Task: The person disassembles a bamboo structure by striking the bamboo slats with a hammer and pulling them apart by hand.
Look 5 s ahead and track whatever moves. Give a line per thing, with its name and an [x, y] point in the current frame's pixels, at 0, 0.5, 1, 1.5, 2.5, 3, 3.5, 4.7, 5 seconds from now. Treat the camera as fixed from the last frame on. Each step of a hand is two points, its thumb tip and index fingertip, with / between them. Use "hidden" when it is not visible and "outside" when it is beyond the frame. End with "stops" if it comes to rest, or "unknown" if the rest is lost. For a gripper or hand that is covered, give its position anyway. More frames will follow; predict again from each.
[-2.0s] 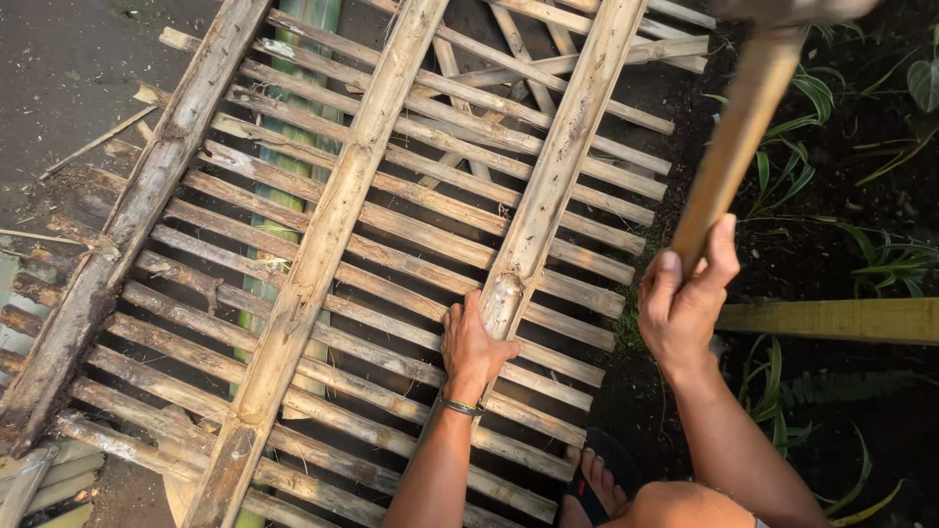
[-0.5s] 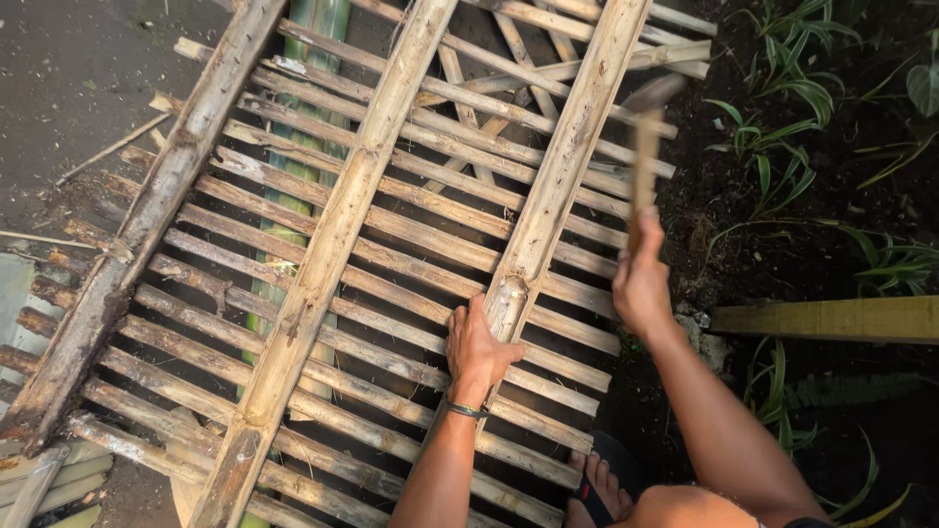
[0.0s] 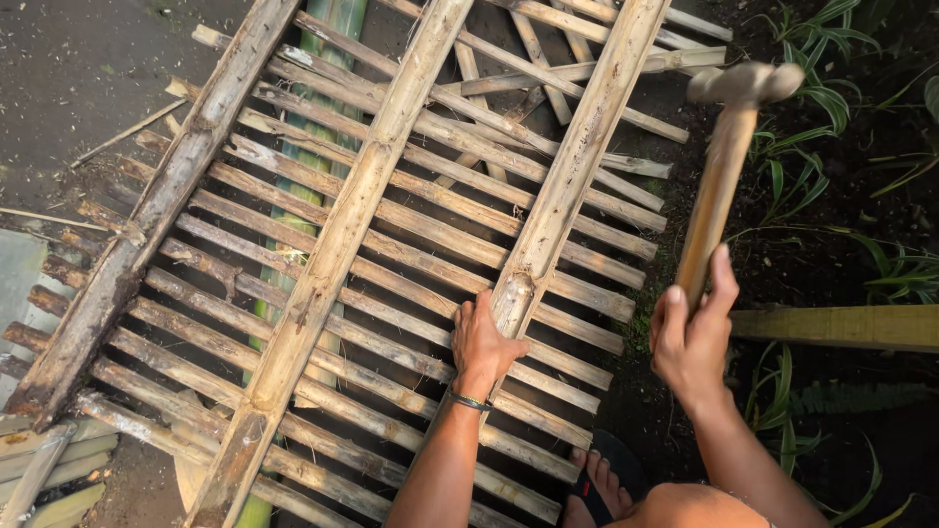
wooden-handled hammer: [722, 173] [687, 188] [641, 196] [593, 230] [635, 171] [692, 118] [617, 213] [619, 243] [871, 208]
right hand: [675, 293]/[724, 252] [655, 311]/[689, 283] [641, 299]/[666, 247] [648, 320]/[626, 262] [654, 279]/[668, 221] [701, 261]/[732, 212] [660, 308]/[655, 245] [622, 320]/[640, 272] [744, 280]/[812, 261]

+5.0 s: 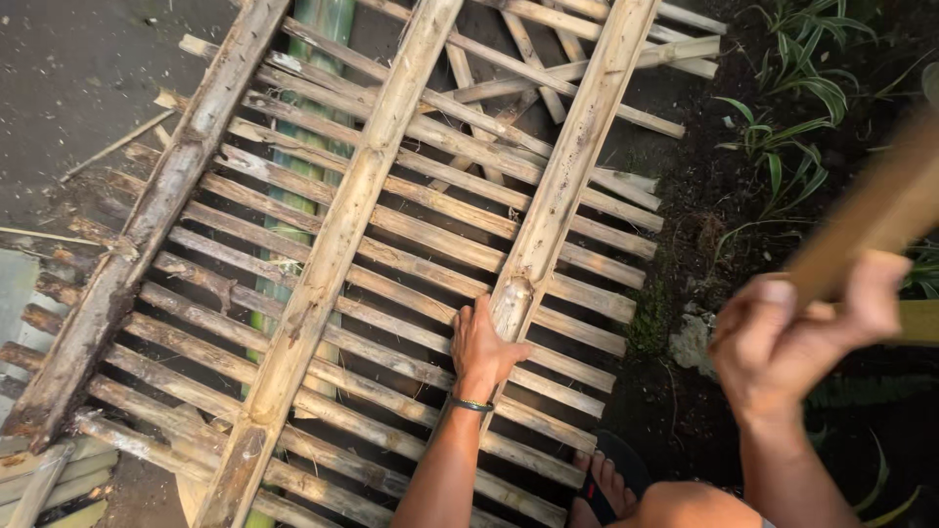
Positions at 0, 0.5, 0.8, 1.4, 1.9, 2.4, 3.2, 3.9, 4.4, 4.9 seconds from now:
wooden-handled hammer: [873, 205] [661, 232] [797, 213] [745, 213] [624, 192] [455, 112] [398, 149] [392, 116] [396, 108] [398, 124]
slatted bamboo panel: [345, 232] [341, 235] [342, 229] [338, 235] [332, 248] [334, 217] [316, 231] stops
left hand: [528, 352]/[487, 297] [529, 343]/[484, 286] [529, 353]/[483, 294] [528, 346]/[487, 296] [516, 348]/[481, 302] [327, 316]/[279, 269] [328, 314]/[291, 271] [333, 316]/[292, 271] [328, 315]/[287, 270] [328, 314]/[289, 264]
right hand: [746, 281]/[815, 260] [651, 316]/[677, 270] [711, 291]/[798, 281] [662, 303]/[710, 272] [608, 288]/[644, 237] [465, 216]/[471, 174] [409, 222]/[409, 175] [410, 218]/[397, 174] [401, 212]/[392, 159] [421, 227]/[409, 171]

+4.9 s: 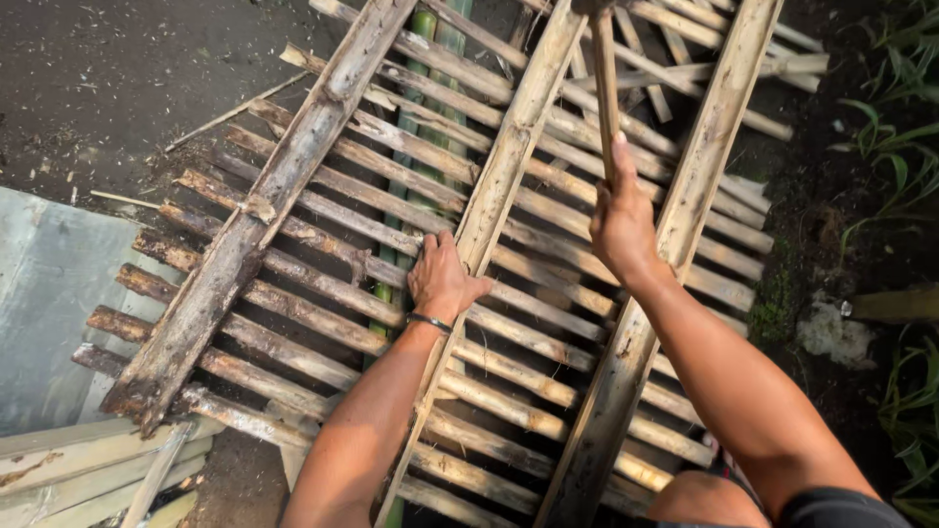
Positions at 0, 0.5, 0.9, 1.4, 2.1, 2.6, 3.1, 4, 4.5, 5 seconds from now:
wooden-handled hammer: [607, 91] [633, 155] [705, 225] [795, 312] [764, 238] outside [799, 242] [785, 258] [725, 243] [738, 250]
slatted bamboo panel: [494, 194] [478, 233] [477, 249] [497, 253] [498, 264] [504, 269] [496, 263] [498, 268] [494, 276] [494, 281]
left hand: [490, 285]/[446, 235] [488, 286]/[444, 239] [487, 289]/[448, 246] [596, 393]/[568, 319] [612, 490]/[588, 392] [621, 501]/[595, 394] [615, 502]/[591, 394] [617, 495]/[600, 393] [615, 499]/[599, 393] [616, 507]/[599, 398]
right hand: [605, 197]/[613, 138] [641, 202]/[658, 152] [790, 354]/[816, 315] [780, 375]/[816, 332] [731, 327]/[765, 287] [856, 323]/outside [753, 339]/[796, 300] [762, 337]/[795, 287] [733, 321]/[732, 261] [745, 328]/[742, 272]

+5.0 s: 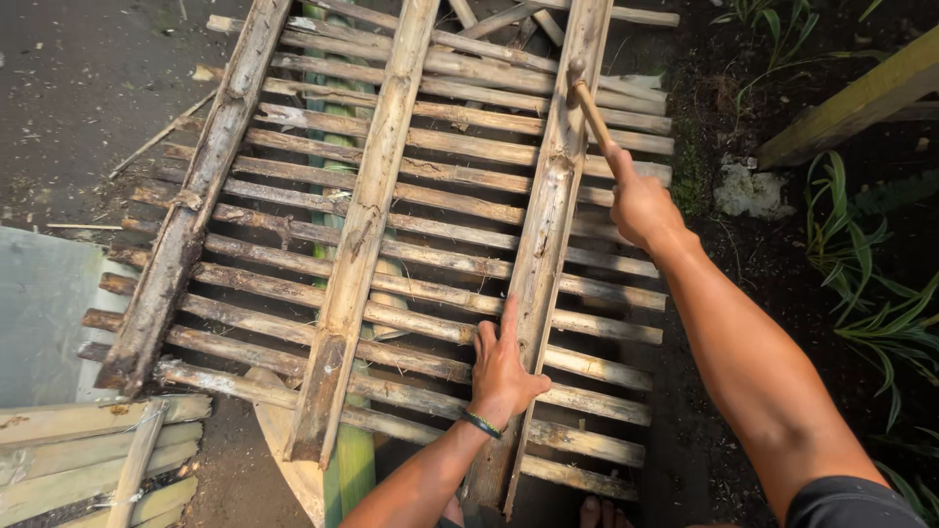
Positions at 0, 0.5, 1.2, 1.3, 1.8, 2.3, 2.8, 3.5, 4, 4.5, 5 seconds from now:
wooden-handled hammer: [596, 123] [656, 131] [704, 91] [603, 148] [755, 111] [612, 187] [620, 135] [655, 62] [627, 109] [656, 215] [616, 215]
left hand: [540, 389]/[505, 292] [542, 385]/[490, 289] [543, 385]/[493, 288] [544, 386]/[494, 287] [543, 387]/[491, 289] [538, 386]/[487, 291] [532, 385]/[486, 289] [544, 384]/[489, 292] [540, 381]/[488, 290] [549, 372]/[492, 283] [546, 374]/[493, 293]
right hand: [624, 196]/[607, 144] [644, 242]/[663, 195] [659, 196]/[690, 154] [638, 183]/[628, 168] [716, 213]/[758, 153] [616, 251]/[619, 211] [606, 193]/[642, 138] [631, 144]/[646, 105] [619, 188]/[642, 122] [649, 300]/[675, 255] [609, 283]/[595, 285]

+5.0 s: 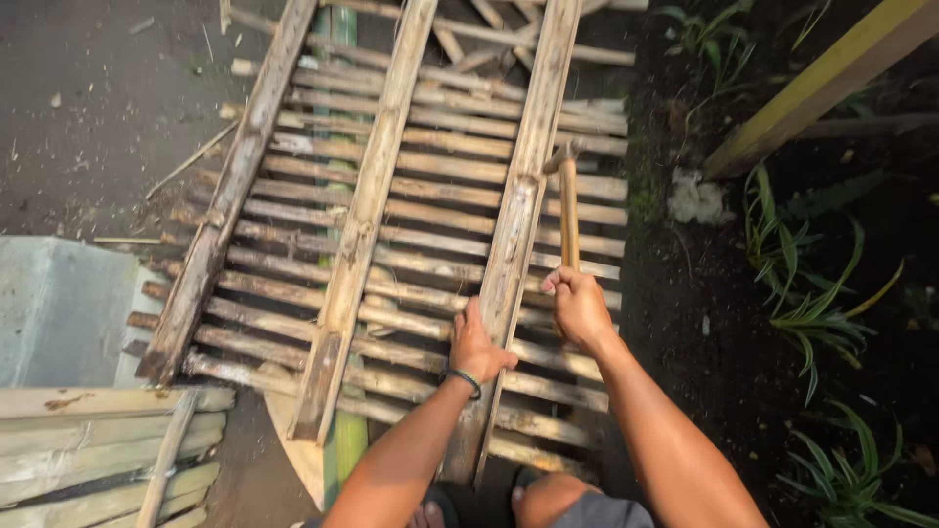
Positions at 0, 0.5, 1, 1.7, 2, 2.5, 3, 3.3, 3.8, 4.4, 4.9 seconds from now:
wooden-handled hammer: [568, 217] [584, 207] [602, 196] [659, 143] [545, 206] [598, 69] [441, 169] [451, 122] [496, 163] [526, 238] [657, 171]
slatted bamboo panel: [367, 205] [363, 176] [360, 175] [358, 176] [352, 171] [341, 195] [343, 200] [344, 199] [343, 184] [340, 184] [336, 202]
left hand: [514, 355]/[470, 285] [510, 351]/[467, 303] [507, 351]/[461, 298] [505, 349]/[466, 303] [504, 350]/[459, 298] [501, 351]/[460, 305] [504, 349]/[462, 301] [506, 341]/[465, 301] [501, 350]/[464, 307] [494, 350]/[452, 297] [503, 346]/[462, 297]

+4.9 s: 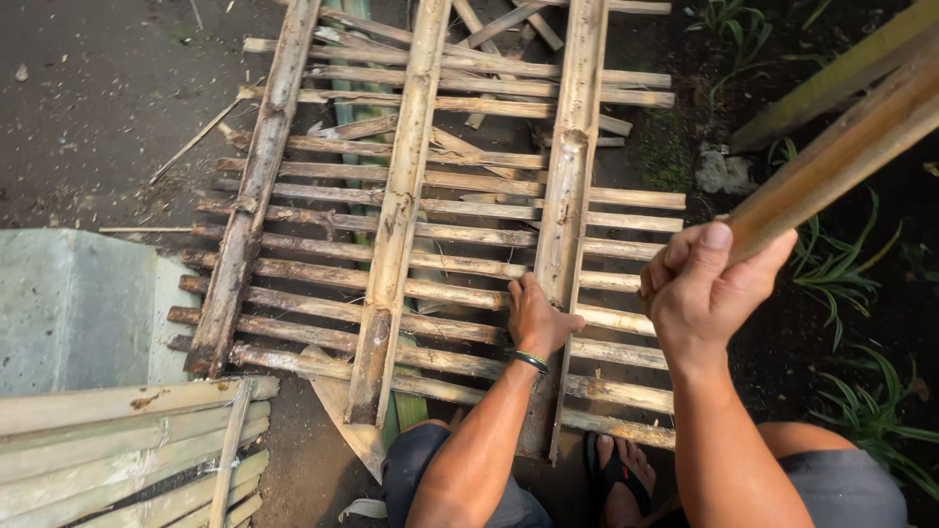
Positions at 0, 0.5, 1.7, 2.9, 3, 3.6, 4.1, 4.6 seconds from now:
wooden-handled hammer: [836, 158] [536, 158] [768, 159] [609, 274] [608, 278] [634, 302] [769, 253] [601, 317]
slatted bamboo panel: [402, 191] [399, 187] [400, 202] [403, 200] [405, 200] [410, 212] stops
left hand: [582, 323]/[531, 279] [582, 322]/[529, 278] [584, 321]/[535, 283] [585, 322]/[536, 284] [582, 323]/[533, 286] [579, 330]/[529, 285] [571, 397]/[526, 349] [577, 396]/[530, 349]
right hand: [706, 225]/[718, 229] [559, 212]/[567, 214] [685, 274]/[695, 283] [621, 335]/[628, 344] [614, 337]/[622, 346] [614, 377]/[618, 385] [694, 358]/[704, 362] [608, 378]/[620, 376]

